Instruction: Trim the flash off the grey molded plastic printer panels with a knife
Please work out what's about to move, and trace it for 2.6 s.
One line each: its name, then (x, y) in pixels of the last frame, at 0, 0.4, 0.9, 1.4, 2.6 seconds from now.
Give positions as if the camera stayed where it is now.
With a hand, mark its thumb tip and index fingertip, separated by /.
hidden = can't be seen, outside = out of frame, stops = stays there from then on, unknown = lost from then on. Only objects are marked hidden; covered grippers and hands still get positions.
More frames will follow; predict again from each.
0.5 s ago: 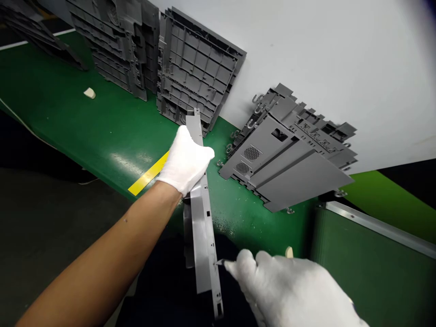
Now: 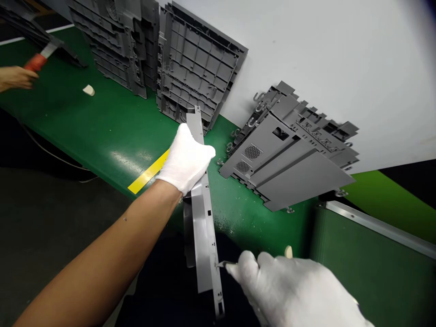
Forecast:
grey plastic printer panel: (204, 216) (203, 214) (196, 210) (193, 199) (188, 198)
small trimming knife: (229, 266) (227, 268) (225, 271) (209, 140) (198, 124)
left hand: (208, 156)/(200, 141) (208, 156)/(200, 141) (202, 129)/(184, 110) (199, 94)/(195, 117) (193, 97)/(188, 114)

